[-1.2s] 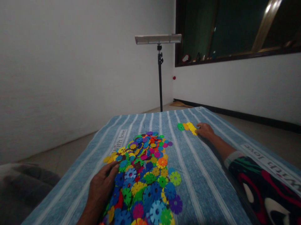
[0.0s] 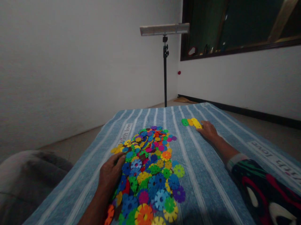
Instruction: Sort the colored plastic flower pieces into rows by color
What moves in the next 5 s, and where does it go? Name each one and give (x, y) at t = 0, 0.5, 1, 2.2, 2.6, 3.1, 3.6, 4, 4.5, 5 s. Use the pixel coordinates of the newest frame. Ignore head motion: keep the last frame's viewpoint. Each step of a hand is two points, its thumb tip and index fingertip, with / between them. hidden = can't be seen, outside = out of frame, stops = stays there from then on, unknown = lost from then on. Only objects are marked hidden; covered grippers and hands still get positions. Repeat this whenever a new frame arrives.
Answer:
yellow plastic flower piece: (168, 164) (168, 164) (164, 164) (171, 159) (173, 162) (163, 184) (153, 176) (154, 170) (150, 178) (149, 175)
right hand: (197, 129)/(200, 123) (178, 148)/(176, 145) (164, 163)/(161, 165) (170, 155)/(171, 158) (172, 159)/(173, 162) (162, 180)/(162, 185) (154, 176)/(150, 176) (155, 170)/(150, 170) (153, 177)/(147, 177) (150, 176)/(150, 175)

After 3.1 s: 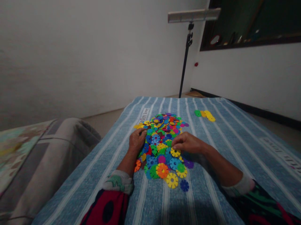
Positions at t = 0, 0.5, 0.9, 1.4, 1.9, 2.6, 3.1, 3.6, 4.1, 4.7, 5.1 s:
yellow plastic flower piece: (175, 152) (167, 145) (168, 141) (164, 147) (164, 145) (164, 146) (172, 134) (176, 132) (180, 140) stops
yellow plastic flower piece: (161, 148) (161, 148) (161, 148) (161, 148) (161, 147) (161, 148) (166, 140) stops
right hand: (175, 149)/(175, 152) (169, 145)/(165, 145) (170, 141)/(166, 141) (167, 147)/(162, 146) (165, 145)/(165, 145) (165, 147)/(165, 146) (171, 133)/(174, 132) (177, 130)/(180, 130) (181, 141)/(178, 137) (180, 142)/(179, 140) (180, 139)/(181, 138)

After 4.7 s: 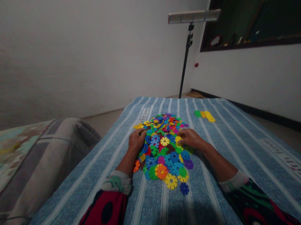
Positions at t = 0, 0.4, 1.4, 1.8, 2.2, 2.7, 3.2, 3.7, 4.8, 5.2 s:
yellow plastic flower piece: (179, 141) (181, 140) (213, 115) (212, 116) (212, 115) (211, 114) (212, 118) (212, 118) (212, 118) hidden
yellow plastic flower piece: (165, 141) (165, 141) (165, 141) (165, 141) (165, 141) (165, 141) (165, 141) (165, 141) (175, 128) (213, 120)
right hand: (180, 143)/(179, 141) (180, 140)/(180, 139) (213, 119)/(212, 118) (212, 120)/(213, 118) (208, 121)/(210, 117) (207, 120)/(210, 118) (207, 120)/(211, 118) (186, 126)/(185, 126) (177, 125)/(178, 127) (216, 118)/(215, 119)

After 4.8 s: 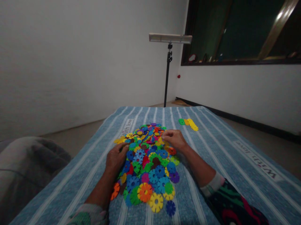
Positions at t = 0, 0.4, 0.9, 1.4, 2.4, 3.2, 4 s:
yellow plastic flower piece: (160, 141) (197, 129) (196, 129) (196, 130) (198, 132) stops
yellow plastic flower piece: (167, 172) (167, 172) (167, 172) (167, 172) (167, 172) (170, 173) (172, 161)
right hand: (163, 137)/(164, 138) (199, 126)/(198, 127) (198, 126)/(196, 127) (194, 131)/(198, 125) (172, 187)/(166, 167) (173, 180)/(167, 168) (172, 167)/(170, 157)

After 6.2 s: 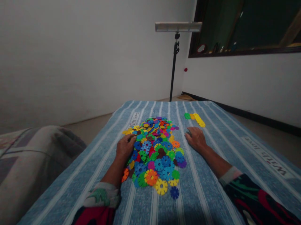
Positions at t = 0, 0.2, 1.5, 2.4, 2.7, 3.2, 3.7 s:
yellow plastic flower piece: (161, 187) (161, 187) (161, 187) (161, 187) (161, 187) (166, 191) (166, 194)
right hand: (186, 133)/(186, 129) (171, 148)/(170, 144) (159, 166)/(156, 165) (155, 177)/(157, 177) (160, 181)/(162, 183) (166, 205)/(160, 186) (165, 199)/(164, 194)

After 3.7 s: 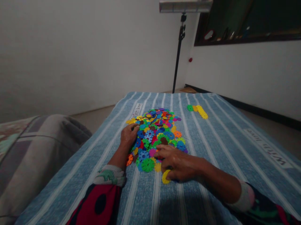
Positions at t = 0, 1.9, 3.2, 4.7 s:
yellow plastic flower piece: (166, 177) (203, 116) (204, 116) (207, 119)
right hand: (166, 181)/(165, 177) (200, 117)/(205, 114) (201, 117)/(205, 113) (178, 141)/(176, 137)

